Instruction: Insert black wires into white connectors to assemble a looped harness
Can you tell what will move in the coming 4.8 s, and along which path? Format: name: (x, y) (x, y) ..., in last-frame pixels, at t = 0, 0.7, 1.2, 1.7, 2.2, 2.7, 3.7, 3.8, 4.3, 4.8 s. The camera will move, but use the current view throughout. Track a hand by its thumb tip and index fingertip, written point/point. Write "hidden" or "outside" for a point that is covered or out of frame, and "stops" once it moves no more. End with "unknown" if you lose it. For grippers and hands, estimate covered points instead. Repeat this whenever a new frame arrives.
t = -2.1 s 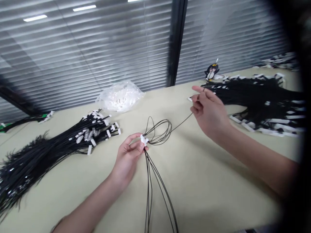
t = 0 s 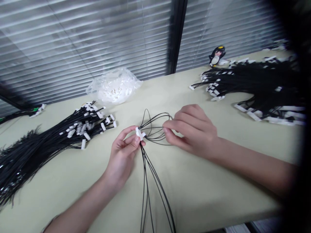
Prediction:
black wire harness with white connectors: (143, 136) (143, 136) (144, 136) (144, 136) (144, 136) (150, 141) (152, 142) (153, 143) (148, 139) (147, 139)
left hand: (140, 138)/(138, 129) (140, 139)/(138, 129) (141, 138)/(138, 128) (141, 138)/(139, 128) (141, 138)/(139, 127) (148, 146)/(147, 134) (151, 147)/(149, 137) (153, 147)/(151, 139) (146, 141)/(144, 131) (144, 145)/(141, 132)
right hand: (167, 129)/(168, 126) (168, 126)/(170, 124) (168, 126)/(169, 126) (168, 127)/(169, 126) (167, 127)/(168, 125) (162, 140)/(161, 137) (162, 142)/(159, 137) (161, 142)/(159, 137) (160, 153)/(156, 147) (158, 156)/(152, 151)

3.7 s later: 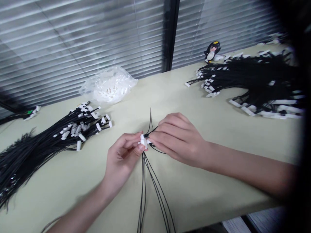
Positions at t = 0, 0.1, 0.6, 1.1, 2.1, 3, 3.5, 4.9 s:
black wire harness with white connectors: (145, 141) (147, 142) (142, 138) (141, 138) (143, 141) (138, 137) stops
left hand: (144, 147)/(142, 136) (146, 146)/(145, 138) (140, 141)/(138, 130) (138, 144)/(135, 132) (142, 145)/(140, 135) (137, 141)/(134, 132) stops
right hand: (155, 141)/(153, 136) (155, 141)/(152, 136) (154, 152)/(149, 146) (152, 155)/(146, 151) (152, 163)/(146, 158) (164, 114)/(162, 116) unknown

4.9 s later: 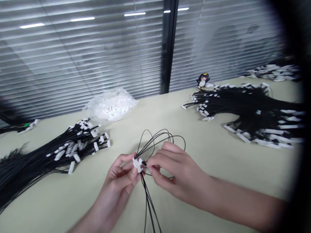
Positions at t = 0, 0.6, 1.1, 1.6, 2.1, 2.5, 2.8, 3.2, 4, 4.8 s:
right hand: (153, 169)/(151, 169) (153, 170)/(151, 169) (152, 169)/(152, 168) (154, 170)/(151, 168) (151, 169)/(147, 165) (153, 175)/(145, 176) (152, 179)/(148, 180) (152, 181)/(147, 180) (152, 180)/(146, 179) (172, 124)/(171, 126)

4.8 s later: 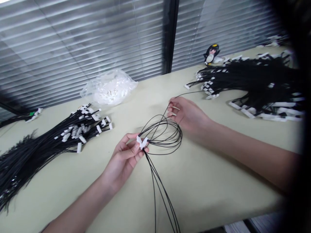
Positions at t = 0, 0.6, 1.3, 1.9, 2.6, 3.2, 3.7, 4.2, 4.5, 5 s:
black wire harness with white connectors: (145, 143) (139, 139) (142, 141) (141, 141) (142, 141) (142, 141) (142, 141) (142, 142) (144, 144) (144, 145)
left hand: (140, 144)/(140, 137) (136, 141)/(133, 133) (141, 145)/(137, 137) (141, 144)/(137, 137) (140, 144)/(137, 137) (140, 144)/(137, 137) (140, 144)/(136, 137) (140, 143)/(136, 139) (142, 145)/(138, 140) (143, 147)/(139, 141)
right hand: (172, 102)/(171, 105) (187, 85)/(183, 86) (153, 141)/(149, 141) (163, 131)/(161, 132) (162, 132)/(160, 133) (162, 132)/(160, 133) (161, 134)/(161, 134) (157, 141)/(155, 137) (156, 146)/(153, 142) (155, 147)/(152, 144)

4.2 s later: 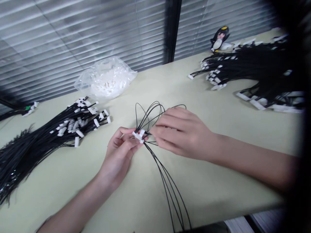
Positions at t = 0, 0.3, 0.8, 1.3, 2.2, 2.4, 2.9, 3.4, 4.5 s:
black wire harness with white connectors: (141, 137) (143, 139) (143, 139) (144, 140) (140, 140) (145, 151) (142, 141) (138, 135) (138, 136)
left hand: (139, 137)/(135, 133) (141, 139)/(137, 134) (142, 141)/(137, 136) (144, 142)/(139, 136) (137, 143)/(130, 135) (140, 153)/(134, 142) (139, 144)/(134, 136) (134, 136)/(131, 133) (133, 135)/(130, 131)
right hand: (157, 135)/(155, 131) (156, 140)/(153, 136) (155, 142)/(152, 138) (156, 141)/(152, 139) (157, 118)/(162, 95) (163, 104)/(170, 93) (160, 104)/(167, 95) (157, 152)/(151, 151) (171, 106)/(167, 107)

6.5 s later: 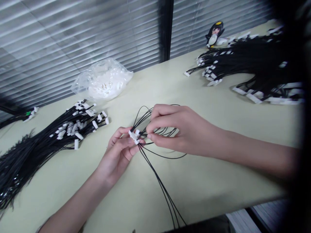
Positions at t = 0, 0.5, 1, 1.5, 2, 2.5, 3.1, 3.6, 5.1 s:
right hand: (153, 135)/(150, 136) (152, 135)/(149, 133) (150, 139)/(145, 137) (150, 140)/(145, 139) (151, 137)/(144, 134) (152, 145)/(145, 146) (164, 100)/(163, 103) (188, 77)/(187, 75) (154, 119)/(154, 120)

